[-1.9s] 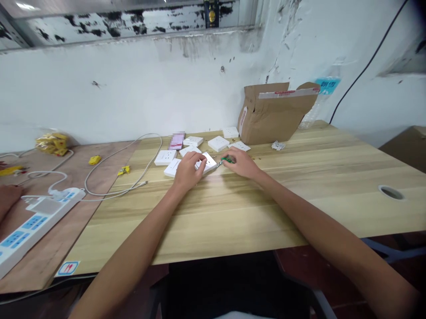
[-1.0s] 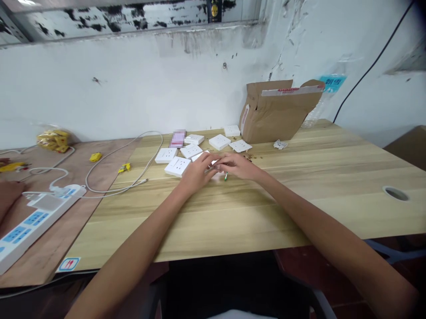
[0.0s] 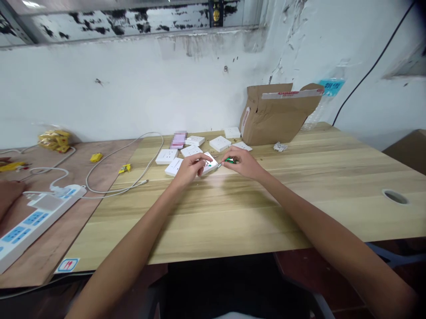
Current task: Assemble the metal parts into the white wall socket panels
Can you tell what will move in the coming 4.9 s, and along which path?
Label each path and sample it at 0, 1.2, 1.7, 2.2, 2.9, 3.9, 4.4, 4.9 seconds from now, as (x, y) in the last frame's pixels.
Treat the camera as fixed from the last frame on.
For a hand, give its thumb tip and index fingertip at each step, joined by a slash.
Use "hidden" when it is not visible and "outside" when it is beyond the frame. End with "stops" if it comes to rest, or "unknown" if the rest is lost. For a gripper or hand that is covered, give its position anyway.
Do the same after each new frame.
green-handled screwdriver: (229, 160) (234, 155) (238, 152) (230, 161) (231, 161) (229, 165) stops
left hand: (207, 161)/(212, 162) (196, 150)/(193, 153) (174, 145)/(171, 148) (209, 164)/(210, 160) (196, 146)/(196, 155) (216, 166)/(213, 174) (217, 172)/(218, 174) (214, 174)/(217, 174)
right hand: (221, 163)/(221, 165) (225, 157)/(226, 161) (231, 152)/(233, 157) (222, 162)/(223, 166) (221, 161)/(221, 165) (221, 167)/(219, 170) (226, 167)/(221, 168) (230, 168)/(225, 166)

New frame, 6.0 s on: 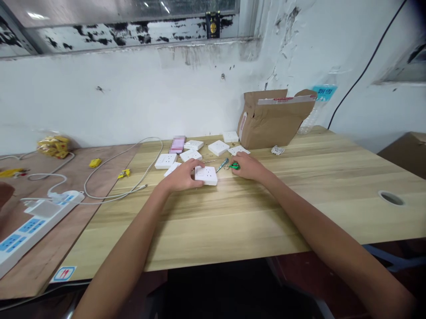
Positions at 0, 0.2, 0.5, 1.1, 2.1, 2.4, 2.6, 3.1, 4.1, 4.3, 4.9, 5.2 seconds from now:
green-handled screwdriver: (233, 167) (234, 166) (230, 165) (229, 177) (226, 164) (230, 163) (228, 161) (222, 171) (227, 170) (229, 163) (224, 171) (227, 171)
left hand: (202, 182)/(205, 168) (200, 182)/(203, 168) (218, 172)/(218, 166) (219, 174)/(223, 175) (207, 166)/(205, 170) (204, 156)/(203, 162) (207, 156)/(204, 164) (211, 164)/(208, 169) (214, 168)/(212, 170) (214, 163)/(210, 166) (212, 166)/(214, 166) (213, 168)/(213, 168)
right hand: (233, 168)/(231, 166) (233, 170)/(231, 167) (227, 167)/(223, 169) (220, 171)/(221, 176) (226, 166)/(224, 167) (228, 164)/(222, 166) (225, 161)/(221, 166) (222, 170)/(214, 175) (225, 170)/(216, 177) (221, 163)/(219, 170) (225, 169)/(217, 174) (228, 171)/(215, 177)

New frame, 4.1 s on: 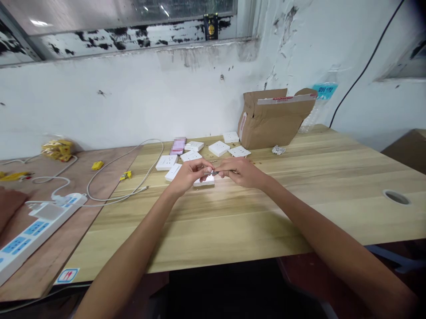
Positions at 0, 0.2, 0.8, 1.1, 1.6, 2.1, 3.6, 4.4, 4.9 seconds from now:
clear blue tester screwdriver: hidden hidden hidden hidden hidden hidden (230, 182) (229, 186) (229, 191)
left hand: (214, 169)/(212, 171) (214, 164)/(211, 167) (212, 167)/(214, 167) (213, 169)/(213, 169) (216, 164)/(217, 159) (216, 164)/(213, 166) (216, 182)/(215, 190) (215, 187)/(212, 193) (215, 186)/(212, 192)
right hand: (225, 170)/(216, 178) (221, 164)/(220, 171) (226, 170)/(218, 175) (228, 172)/(215, 178) (224, 163)/(223, 171) (225, 166)/(215, 165) (224, 167)/(229, 171) stops

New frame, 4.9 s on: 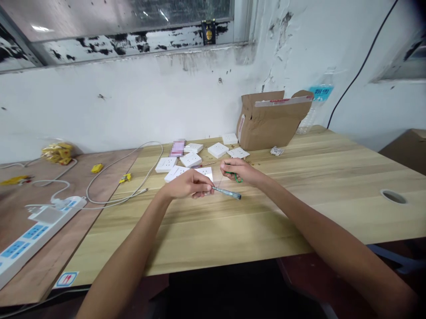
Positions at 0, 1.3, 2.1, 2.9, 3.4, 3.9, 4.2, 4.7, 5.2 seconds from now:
green-handled screwdriver: (230, 174) (226, 166) (227, 169) (227, 165) (230, 165) (228, 167) stops
clear blue tester screwdriver: (228, 192) (204, 149) (229, 200) (202, 150) (206, 152) (211, 154) (219, 176) (219, 171) (220, 176)
left hand: (213, 187)/(211, 193) (194, 156)/(194, 161) (215, 195)/(212, 199) (190, 155)/(192, 159) (195, 157)/(196, 162) (200, 158)/(199, 163) (209, 176)/(205, 183) (206, 174)/(205, 181) (210, 178)/(206, 186)
right hand: (219, 165)/(226, 173) (218, 167)/(226, 175) (217, 168)/(228, 176) (218, 166)/(224, 174) (220, 165)/(226, 172) (219, 166)/(225, 173) (221, 170)/(230, 175) (225, 172)/(230, 177) (221, 172)/(232, 176)

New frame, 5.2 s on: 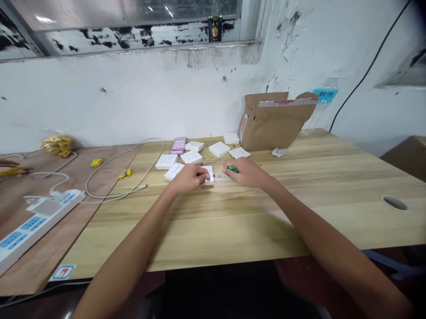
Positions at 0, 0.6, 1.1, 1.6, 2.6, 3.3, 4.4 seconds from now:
green-handled screwdriver: (232, 168) (229, 169) (226, 177) (224, 168) (231, 166) (228, 168) (233, 173)
clear blue tester screwdriver: (221, 175) (222, 177) (226, 194) (225, 177) (216, 168) (215, 164) (227, 174)
left hand: (211, 177)/(207, 184) (209, 176)/(207, 183) (214, 187)/(207, 193) (209, 169)/(207, 178) (201, 169)/(199, 177) (201, 166)/(201, 174) (212, 169)/(209, 178)
right hand: (222, 171)/(233, 176) (221, 171)/(230, 177) (216, 168)/(224, 179) (217, 170)/(223, 176) (223, 165)/(230, 174) stops

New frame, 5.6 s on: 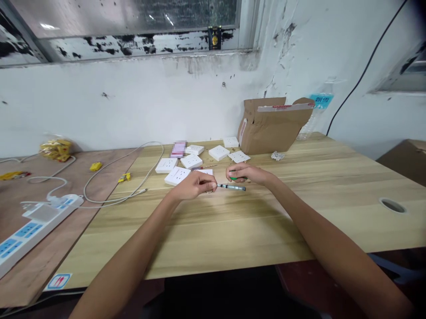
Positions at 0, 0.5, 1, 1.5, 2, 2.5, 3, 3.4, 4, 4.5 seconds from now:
green-handled screwdriver: (232, 177) (235, 174) (237, 172) (242, 176) (225, 171) (235, 165) (231, 173) (228, 168) (229, 170) (229, 178)
clear blue tester screwdriver: (232, 187) (231, 186) (235, 193) (232, 199) (207, 151) (223, 182) (229, 184) (216, 167) (216, 162) (228, 175)
left hand: (219, 186)/(211, 193) (217, 185)/(209, 193) (219, 190)/(213, 198) (217, 197)/(209, 203) (190, 158)/(192, 163) (209, 180)/(204, 188) (214, 177)/(208, 186) (204, 168)/(202, 176) (202, 166)/(201, 175) (214, 173)/(208, 184)
right hand: (226, 175)/(233, 182) (230, 176)/(236, 182) (233, 178)/(239, 181) (240, 175)/(246, 178) (218, 173)/(223, 181) (227, 164)/(233, 173) (223, 167)/(228, 176) (223, 169)/(230, 175) (222, 171)/(228, 175) (223, 174)/(226, 181)

